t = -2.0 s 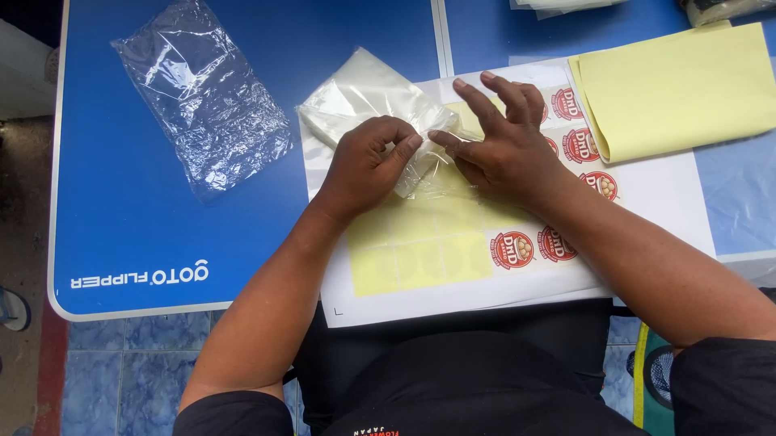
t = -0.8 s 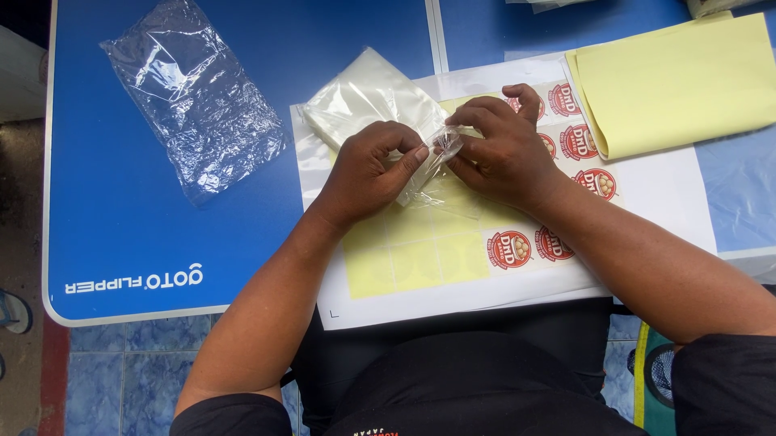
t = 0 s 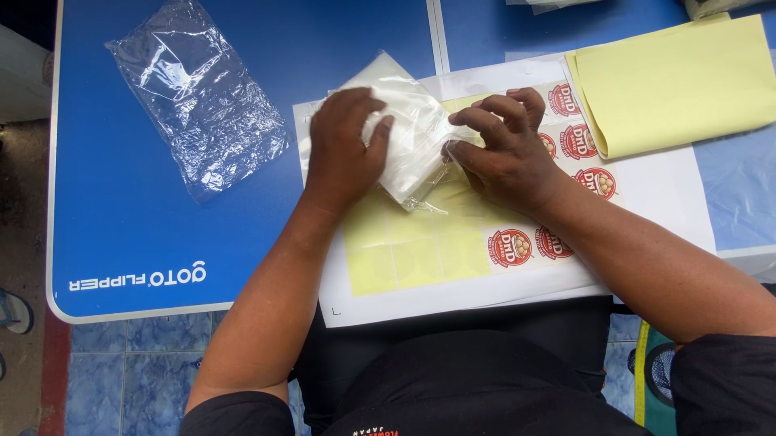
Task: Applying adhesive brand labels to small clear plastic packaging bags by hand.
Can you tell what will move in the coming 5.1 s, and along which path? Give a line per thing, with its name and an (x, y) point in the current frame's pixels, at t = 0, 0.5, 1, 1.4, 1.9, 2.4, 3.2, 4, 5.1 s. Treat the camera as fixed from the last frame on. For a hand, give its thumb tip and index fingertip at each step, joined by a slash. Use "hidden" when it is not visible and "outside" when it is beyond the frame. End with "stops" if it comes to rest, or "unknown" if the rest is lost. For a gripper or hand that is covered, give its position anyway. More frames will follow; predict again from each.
wrapped pack of clear plastic bags: (394, 127) (390, 129) (363, 128) (293, 105) (300, 95) (246, 87) (214, 90) (176, 93) (176, 93)
thin stack of clear plastic bags: hidden hidden hidden (389, 150) (383, 152) (376, 150) (391, 146) (394, 127) (363, 122)
left hand: (386, 114)/(382, 105) (320, 100)/(319, 105) (285, 87)/(287, 97) (203, 77)/(203, 77) (249, 89)/(227, 74) (190, 93)/(160, 76) (346, 110)/(338, 99) (390, 179)/(375, 107) (357, 192)/(361, 126)
right hand: (442, 143)/(454, 150) (443, 143)/(456, 151) (449, 152)/(453, 171) (451, 143)/(457, 154) (447, 157)/(446, 153) (448, 153)/(447, 151) (462, 153)/(455, 159) (460, 142)/(460, 139) (493, 112)/(506, 122)

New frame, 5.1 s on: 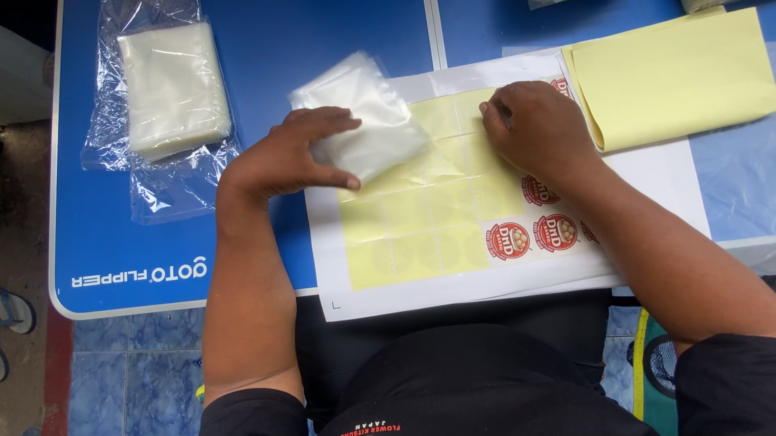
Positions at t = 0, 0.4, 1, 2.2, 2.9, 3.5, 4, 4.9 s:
thin stack of clear plastic bags: (360, 119) (359, 117) (362, 124) (282, 105) stops
left hand: (354, 188)/(358, 123) (337, 98)/(281, 63) (314, 98)/(308, 69) (351, 126)/(323, 86) (360, 129)/(333, 84) (363, 132)/(334, 87) (373, 149)/(335, 87) (372, 150)/(335, 87)
right hand: (489, 107)/(502, 118) (495, 168)/(492, 113) (498, 166)/(493, 108) (487, 261)/(471, 200) (485, 258)/(478, 215) (486, 249)/(482, 218) (485, 248)/(484, 225) (487, 241)/(484, 226)

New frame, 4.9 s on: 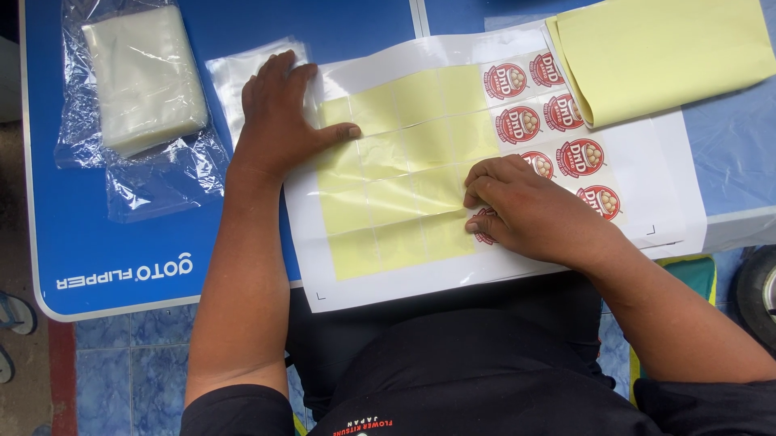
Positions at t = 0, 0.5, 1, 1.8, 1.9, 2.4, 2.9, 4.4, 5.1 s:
right hand: (475, 225)/(472, 210) (472, 223)/(464, 199) (469, 217)/(468, 204) (477, 241)/(467, 212) (477, 241)/(466, 210) (475, 248)/(466, 212) (474, 244)/(471, 213) (474, 262)/(466, 217) (473, 262)/(470, 234)

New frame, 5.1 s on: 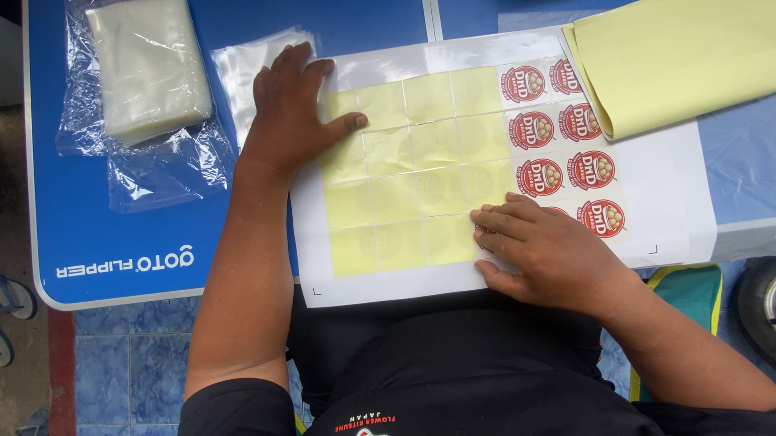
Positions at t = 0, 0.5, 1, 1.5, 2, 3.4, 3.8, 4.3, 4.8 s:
partly used yellow sticker sheet: (473, 170) (473, 169) (471, 170) (471, 173) (452, 109) (443, 93) stops
red DnD logo sticker: (494, 229) (494, 229) (494, 229) (494, 229) (494, 229) (465, 123) (468, 121) (471, 118) (465, 130)
left hand: (360, 121)/(330, 68) (361, 122)/(330, 69) (360, 122)/(330, 68) (359, 121)/(332, 70) (404, 151)/(395, 92) (434, 164)/(431, 145) (432, 152)/(428, 147) (430, 146)/(429, 147) (429, 146)/(428, 145)
right hand: (478, 263)/(476, 235) (473, 263)/(472, 228) (473, 261)/(471, 230) (475, 266)/(469, 201) (460, 199)/(451, 140) (447, 163)/(445, 139) (451, 154)/(452, 139) (454, 147)/(455, 136) (450, 150)/(451, 143)

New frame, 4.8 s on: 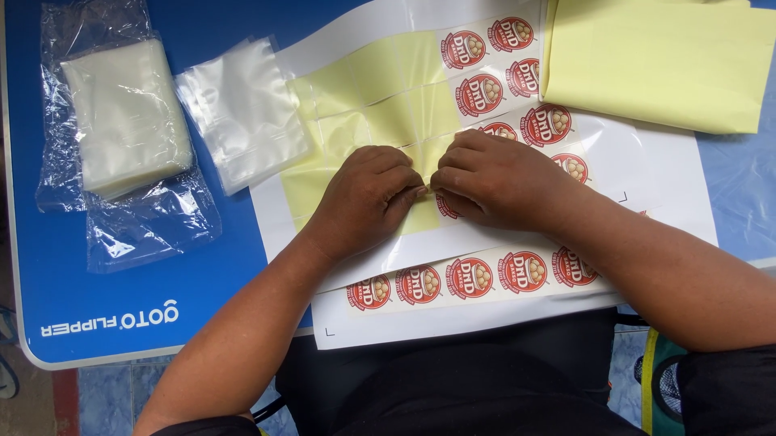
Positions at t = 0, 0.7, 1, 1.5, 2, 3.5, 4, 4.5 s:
red DnD logo sticker: (450, 203) (482, 186) (450, 141) (415, 136) (410, 214) (431, 112) (444, 93) (453, 79)
single clear plastic bag: hidden hidden hidden hidden hidden (280, 98) (396, 153) (399, 142)
left hand: (420, 188)/(419, 187) (433, 213)/(437, 167) (434, 212)/(423, 172) (379, 143)/(380, 146) (397, 181)/(393, 193) (325, 120)/(313, 126) (421, 186)/(424, 173) (404, 172)/(401, 172)
right hand: (442, 189)/(443, 183) (472, 155)/(475, 155) (485, 118)/(487, 117) (465, 146)/(461, 136) (446, 176)/(444, 173) (468, 119)/(465, 124) (482, 105)/(476, 110) (486, 91)/(488, 96)

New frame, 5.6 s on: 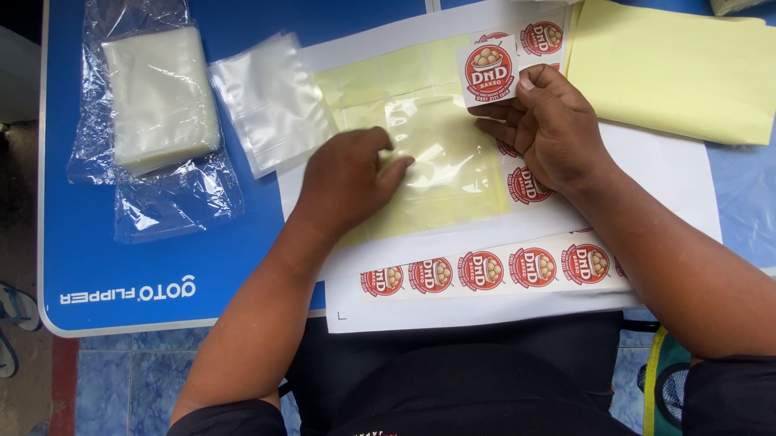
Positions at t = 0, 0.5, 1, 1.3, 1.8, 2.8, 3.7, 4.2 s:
red DnD logo sticker: (489, 73) (481, 77) (472, 87) (470, 90) (438, 134) (387, 109) (399, 127) (405, 134)
left hand: (404, 163)/(387, 156) (421, 201)/(410, 135) (424, 201)/(415, 138) (423, 201)/(413, 136) (406, 134)/(397, 113) (352, 105)/(350, 110) (372, 113)/(371, 109) (378, 121)/(372, 105)
right hand: (519, 81)/(519, 90) (514, 86)/(513, 92) (506, 94)/(504, 100) (505, 96)/(504, 103) (473, 148)/(472, 148) (455, 191)/(443, 136) (454, 175)/(445, 140) (447, 174)/(448, 156)

